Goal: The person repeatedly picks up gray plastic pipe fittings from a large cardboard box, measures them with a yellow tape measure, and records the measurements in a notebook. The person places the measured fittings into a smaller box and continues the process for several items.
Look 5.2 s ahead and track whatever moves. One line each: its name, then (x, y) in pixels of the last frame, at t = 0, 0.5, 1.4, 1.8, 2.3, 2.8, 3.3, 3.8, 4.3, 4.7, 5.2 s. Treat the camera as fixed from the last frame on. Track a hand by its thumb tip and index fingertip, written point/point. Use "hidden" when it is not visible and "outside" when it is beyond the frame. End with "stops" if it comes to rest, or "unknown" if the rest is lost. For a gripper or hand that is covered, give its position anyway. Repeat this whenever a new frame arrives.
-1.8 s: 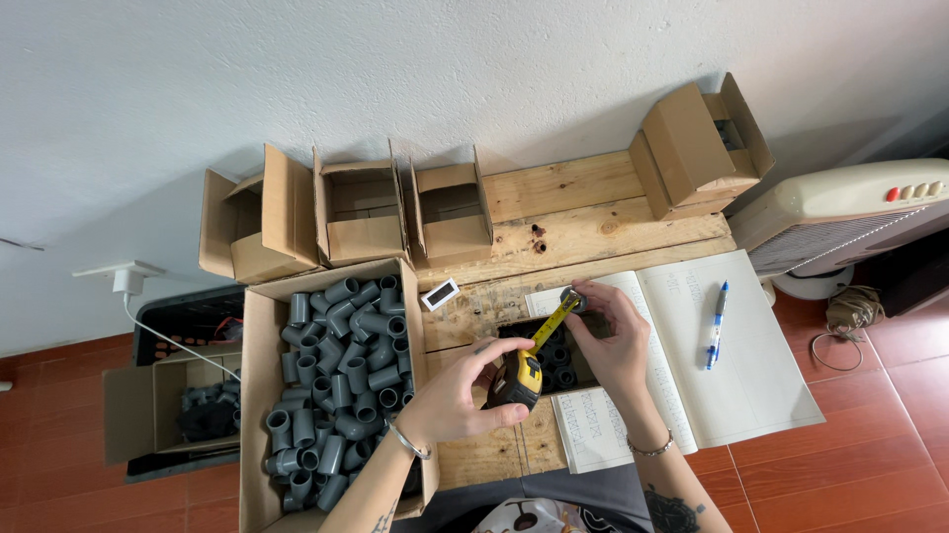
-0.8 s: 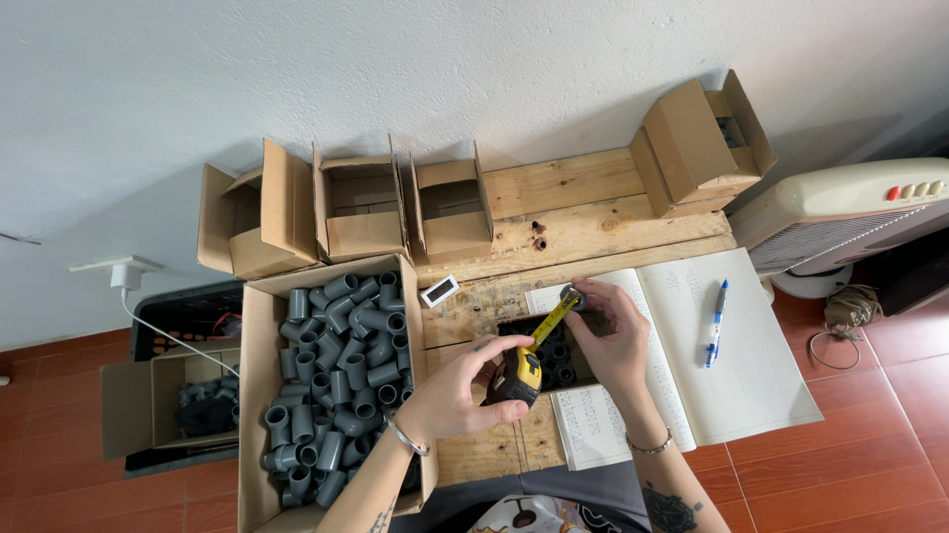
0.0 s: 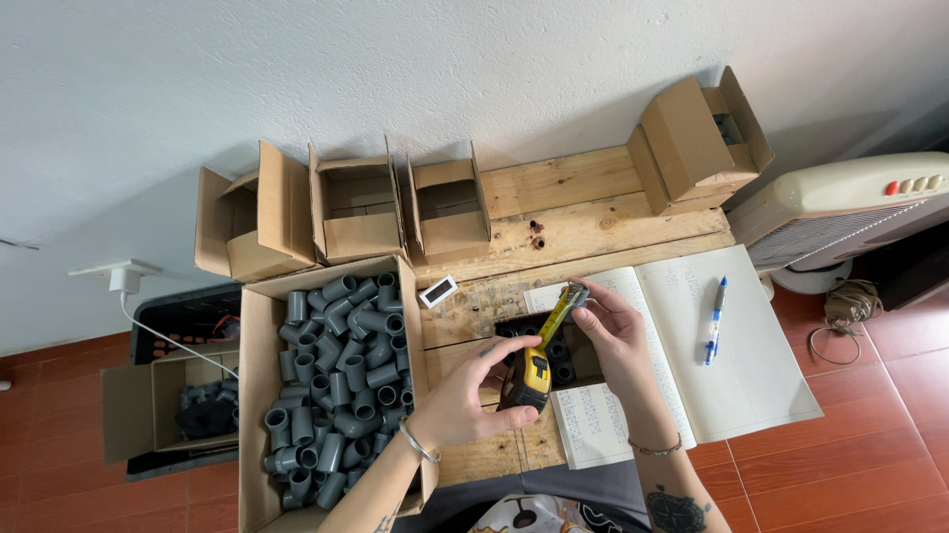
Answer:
right hand: (575, 310)/(571, 281) (576, 310)/(571, 283) (576, 311)/(573, 283) (593, 304)/(581, 278) (598, 299)/(579, 282) (597, 300)/(579, 283) (597, 300)/(577, 287) (600, 299)/(578, 288) (571, 316)/(594, 292) stops

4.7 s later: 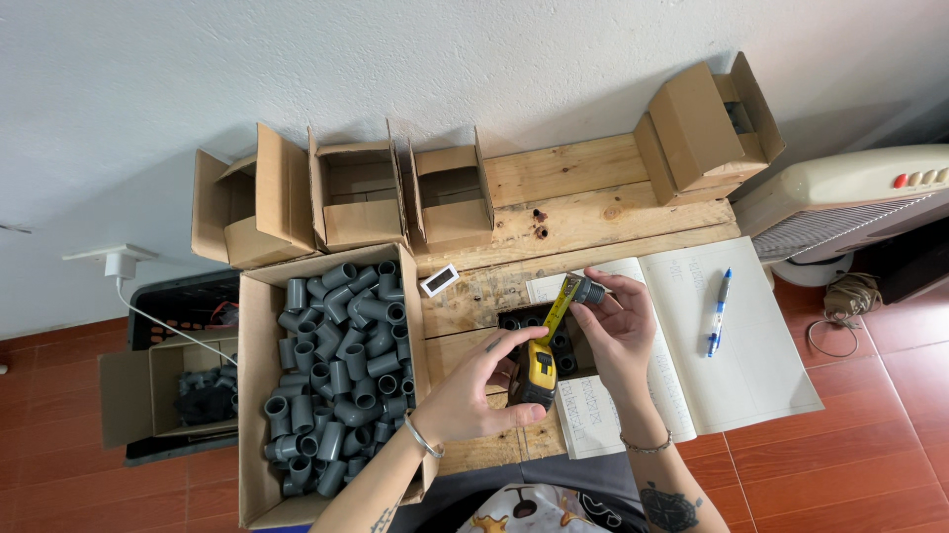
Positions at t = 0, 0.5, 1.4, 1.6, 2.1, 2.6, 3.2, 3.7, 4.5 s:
yellow and black tape measure: (534, 373) (534, 374) (533, 373) (534, 377) (534, 377) (534, 375) (535, 375) (531, 371) (473, 356)
left hand: (544, 411)/(549, 334) (544, 409)/(548, 333) (542, 411)/(547, 333) (544, 415)/(550, 337) (545, 412)/(550, 336) (546, 412)/(551, 336) (546, 413)/(551, 336) (540, 417)/(543, 333) (476, 378)/(468, 332)
right hand: (575, 308)/(601, 285) (575, 309)/(600, 286) (596, 302)/(603, 265) (577, 304)/(591, 266) (575, 306)/(591, 273) (576, 307)/(591, 275) (576, 308)/(590, 276) (580, 303)/(616, 260) (622, 299)/(601, 272)

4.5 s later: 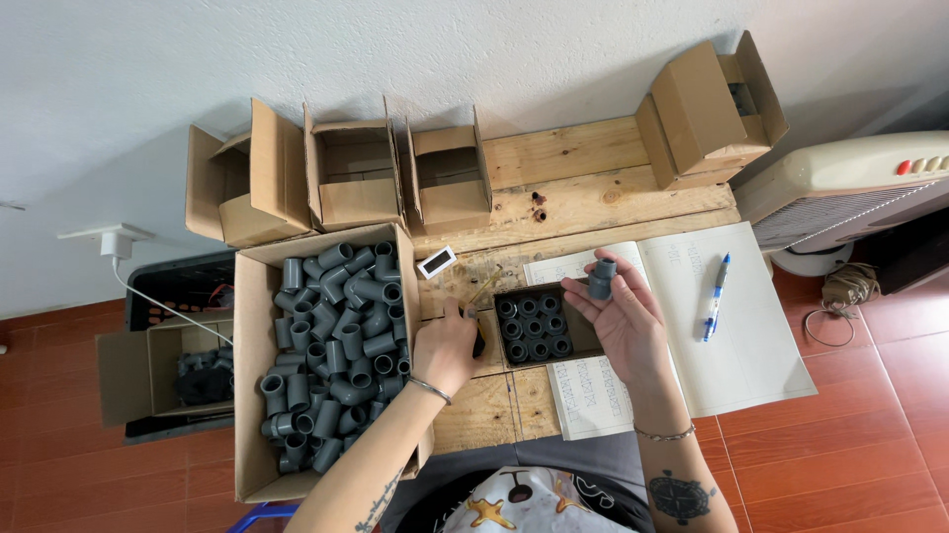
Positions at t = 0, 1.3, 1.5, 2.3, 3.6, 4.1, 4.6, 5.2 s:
gray plastic pipe fitting: (601, 278) (583, 343) stops
blue and white pen: (716, 298) (716, 298) (716, 298) (716, 298) (736, 270) (752, 270) (716, 297) (713, 296)
left hand: (472, 360)/(465, 315) (538, 371)/(524, 372) (537, 369)/(523, 373) (539, 369)/(527, 369) (546, 363)/(549, 360) (545, 364)/(549, 359) (544, 366)/(546, 361) (538, 364)/(537, 357)
right hand: (619, 281)/(599, 253) (585, 341)/(596, 347) (588, 337)/(599, 347) (647, 279)/(637, 261) (703, 260)/(699, 263) (716, 259)/(710, 264) (735, 289)/(718, 272) (652, 291)/(637, 273)

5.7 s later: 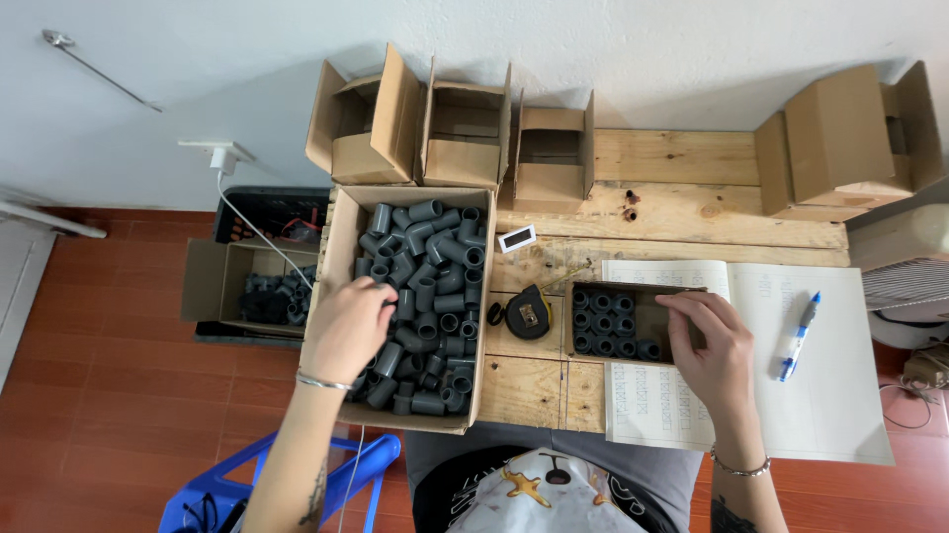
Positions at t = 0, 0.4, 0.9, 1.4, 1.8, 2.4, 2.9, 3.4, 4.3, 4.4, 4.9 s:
yellow and black tape measure: (528, 312) (528, 312) (528, 312) (528, 312) (547, 306) (592, 291) (602, 325) stops
gray plastic pipe fitting: hidden hidden hidden (585, 307) (680, 280) (676, 269) (677, 264) (675, 264) stops
left hand: (391, 311)/(395, 307) (410, 355)/(416, 349) (446, 346)/(449, 335) (571, 325)/(573, 297) (538, 345)/(544, 298) (617, 322)/(605, 258) (620, 363)/(626, 298) stops
right hand: (675, 305)/(658, 300) (672, 307)/(653, 302) (674, 312)/(656, 306) (583, 321)/(583, 281) (660, 288)/(689, 264) (663, 282)/(690, 259) (659, 274)/(688, 251) (667, 273)/(684, 252) (666, 275)/(680, 256) (668, 274)/(680, 255) (668, 277)/(674, 246)

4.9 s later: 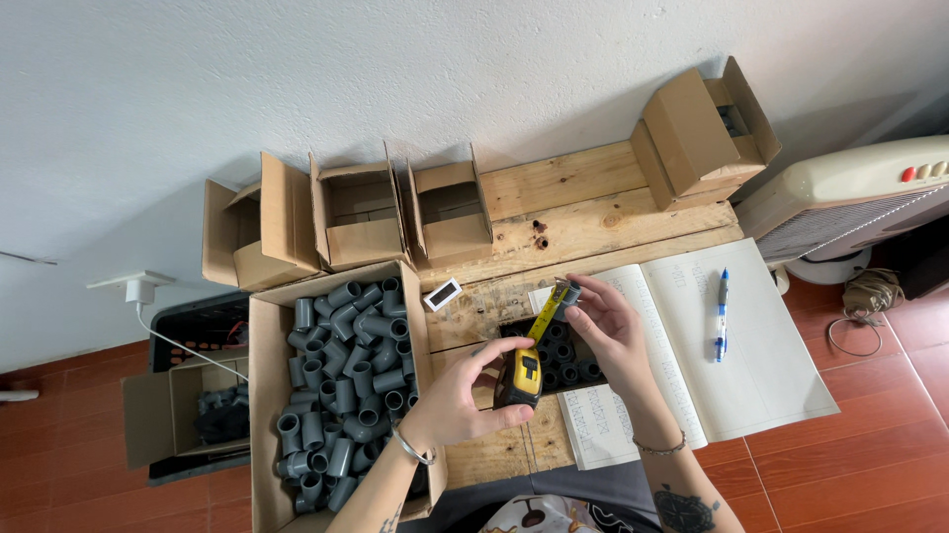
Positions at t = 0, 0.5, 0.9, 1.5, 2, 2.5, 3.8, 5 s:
right hand: (567, 311)/(567, 278) (570, 310)/(566, 278) (569, 312)/(566, 278) (569, 312)/(567, 278) (592, 294)/(566, 279) (587, 295)/(563, 291) (578, 309)/(584, 288) (565, 318)/(576, 288)

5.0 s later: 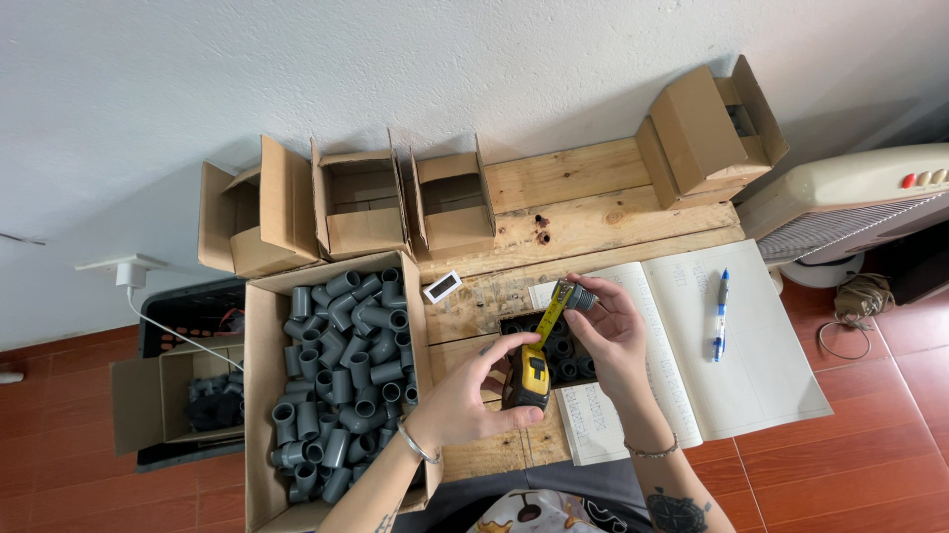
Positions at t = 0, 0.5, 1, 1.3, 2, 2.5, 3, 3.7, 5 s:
yellow and black tape measure: (528, 378) (528, 378) (530, 381) (528, 379) (529, 379) (529, 380) (488, 345) (478, 368) hidden
gray plastic pipe fitting: (575, 296) (585, 294) (584, 300) (585, 300) (585, 301) (585, 302) (576, 302) (560, 324) (580, 341)
left hand: (543, 416)/(542, 342) (541, 417)/(543, 341) (543, 421)/(546, 345) (543, 419)/(545, 343) (543, 419)/(545, 343) (542, 419)/(545, 343) (508, 366)/(493, 306) (497, 402)/(480, 349) (511, 361)/(511, 341)
right hand: (569, 314)/(581, 284) (585, 305)/(585, 279) (570, 312)/(581, 278) (571, 313)/(582, 281) (571, 313)/(581, 282) (571, 313)/(582, 282) (571, 308)/(582, 289) (573, 331)/(565, 312) (588, 333)/(579, 330)

